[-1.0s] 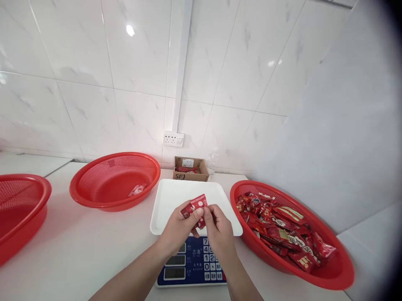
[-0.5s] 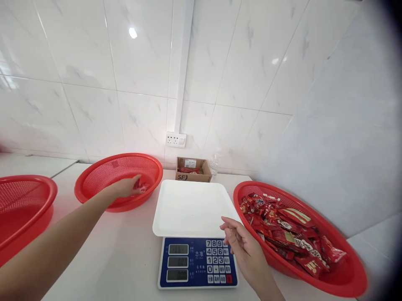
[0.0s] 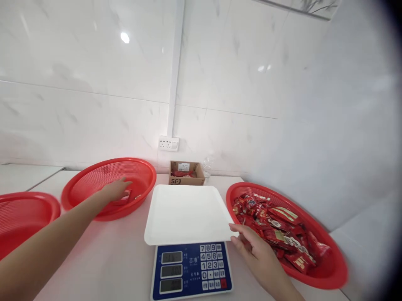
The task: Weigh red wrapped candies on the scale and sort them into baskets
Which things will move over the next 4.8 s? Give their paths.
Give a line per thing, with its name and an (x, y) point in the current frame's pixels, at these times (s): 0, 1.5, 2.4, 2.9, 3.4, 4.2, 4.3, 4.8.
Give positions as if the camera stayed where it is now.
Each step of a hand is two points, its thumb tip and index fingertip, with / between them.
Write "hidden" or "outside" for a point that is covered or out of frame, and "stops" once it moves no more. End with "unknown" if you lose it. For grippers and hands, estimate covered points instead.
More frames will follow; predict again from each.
red polka-dot candy packet: (123, 197) (111, 194) stops
small dark red candy: hidden hidden (244, 199) (171, 200) (163, 198) (184, 208) stops
red polka-dot candy packet: hidden hidden (252, 201) (202, 207) (197, 206) (197, 209) (196, 208) hidden
left hand: (134, 189)/(133, 183) (159, 200)/(160, 193) (166, 208)/(168, 201) (172, 225)/(177, 211) (155, 206)/(158, 200) (169, 221)/(175, 211) (169, 222)/(175, 212) (171, 223)/(177, 211)
right hand: (233, 235)/(228, 226) (243, 205)/(244, 202) (254, 195)/(249, 192) (202, 203)/(194, 189) (167, 213)/(165, 198) (200, 215)/(193, 212) (202, 213)/(195, 212) (184, 216)/(180, 207)

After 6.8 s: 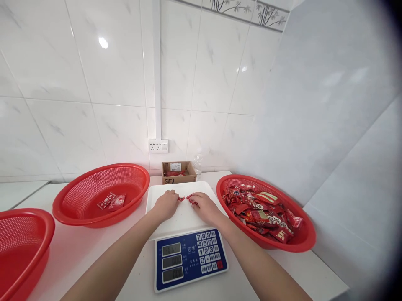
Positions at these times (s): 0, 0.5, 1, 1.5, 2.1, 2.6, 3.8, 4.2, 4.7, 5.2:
orange-red candy with yellow lettering: hidden hidden hidden hidden hidden hidden (182, 215) (186, 214) (164, 195) (168, 198)
white and red candy packet: hidden hidden hidden hidden hidden (245, 188) (179, 225) (173, 220) (154, 206) (157, 207)
left hand: (183, 203)/(181, 198) (186, 195)/(186, 203) (179, 203)/(175, 205) (182, 201)/(183, 201) (159, 201)/(159, 199) (158, 205)/(159, 203) (185, 223)/(186, 206) (179, 218)/(183, 210) (159, 201)/(160, 194) (162, 204)/(163, 197)
right hand: (194, 204)/(187, 201) (186, 190)/(190, 197) (195, 205)/(190, 200) (194, 205)/(186, 201) (242, 219)/(234, 205) (249, 192)/(243, 189) (187, 217)/(188, 215) (193, 210)/(193, 209) (191, 218)/(186, 212) (186, 214)/(179, 207)

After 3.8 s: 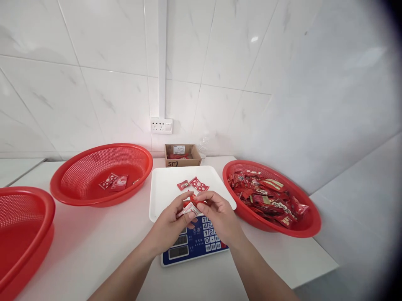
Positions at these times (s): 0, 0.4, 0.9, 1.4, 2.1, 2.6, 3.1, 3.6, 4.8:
orange-red candy with yellow lettering: (202, 196) (199, 195) (196, 194) (191, 194) stops
orange-red candy with yellow lettering: (192, 201) (194, 200) (171, 179) (175, 183) (190, 200) (198, 173) (188, 175) stops
white and red candy packet: (188, 211) (181, 206) (160, 190) (163, 192) (174, 202) (167, 195) (165, 195) (165, 195) (169, 197)
left hand: (195, 210)/(194, 191) (188, 204)/(191, 195) (166, 186)/(165, 178) (169, 189)/(169, 181) (180, 204)/(185, 194) (171, 195)/(174, 186) (170, 195)/(173, 186) (170, 195)/(171, 186) (170, 200)/(171, 197)
right hand: (198, 204)/(198, 201) (203, 196)/(203, 195) (198, 202)/(192, 196) (191, 198)/(184, 190) (195, 196)/(194, 197) (203, 169)/(198, 169) (188, 170)/(182, 170) (202, 184)/(195, 181) (193, 181)/(187, 178)

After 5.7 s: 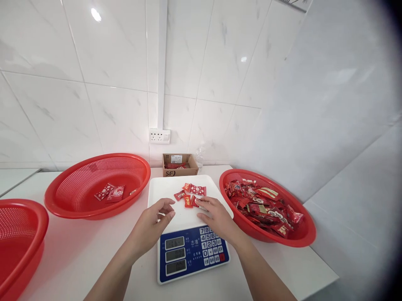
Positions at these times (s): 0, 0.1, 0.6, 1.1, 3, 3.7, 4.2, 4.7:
red plastic mesh basket: (19, 242) (19, 242) (19, 242) (19, 242) (19, 242) (56, 228) (71, 222) (71, 222)
right hand: (200, 212)/(194, 202) (199, 210)/(193, 202) (190, 205)/(185, 198) (187, 205)/(185, 193) (240, 211)/(235, 206) stops

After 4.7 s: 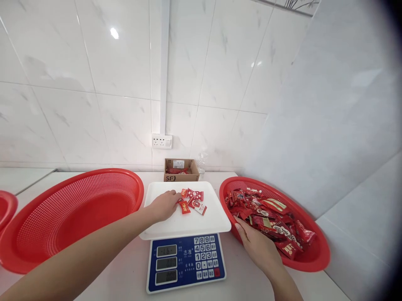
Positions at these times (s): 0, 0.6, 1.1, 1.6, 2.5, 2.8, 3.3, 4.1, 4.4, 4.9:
small dark red candy: (178, 198) (127, 192) (118, 205) stops
red polka-dot candy packet: (196, 195) (196, 195) (196, 195) (196, 195) (196, 195) (196, 195) (196, 195) (137, 190) (74, 214) (74, 214)
orange-red candy with yellow lettering: (185, 207) (185, 207) (188, 208) (125, 202) (91, 204) stops
orange-red candy with yellow lettering: (185, 193) (185, 193) (185, 193) (185, 193) (182, 194) (181, 194) (106, 200) (57, 239) stops
white and red candy packet: (199, 207) (199, 207) (199, 207) (199, 207) (134, 187) (77, 238) stops
left hand: (175, 204)/(181, 202) (127, 192)/(135, 190) (182, 212)/(191, 209) (129, 200)/(135, 194) (129, 223)/(144, 210) (129, 225)/(146, 212) (129, 225)/(146, 212) (134, 221)/(145, 209) unknown
right hand: (239, 224)/(234, 218) (238, 224)/(234, 218) (239, 224)/(234, 218) (239, 222)/(237, 215) (151, 182)/(153, 169) (183, 195)/(180, 192) (147, 183)/(148, 168) (158, 197)/(153, 178) (193, 196)/(189, 180) (233, 217)/(226, 211)

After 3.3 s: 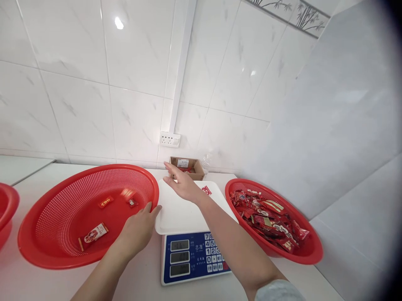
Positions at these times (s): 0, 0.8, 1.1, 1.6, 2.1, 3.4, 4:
red polka-dot candy packet: (207, 191) (152, 186) (90, 206) stops
orange-red candy with yellow lettering: (126, 194) (80, 230) stops
red and yellow snack packet: hidden hidden hidden hidden (250, 193) (199, 195) (204, 194)
right hand: (167, 180)/(165, 165) (176, 193)/(171, 175) (207, 195)/(202, 179) (239, 216)/(232, 211) (246, 191)/(244, 185) (199, 206)/(199, 192) (211, 192)/(208, 187)

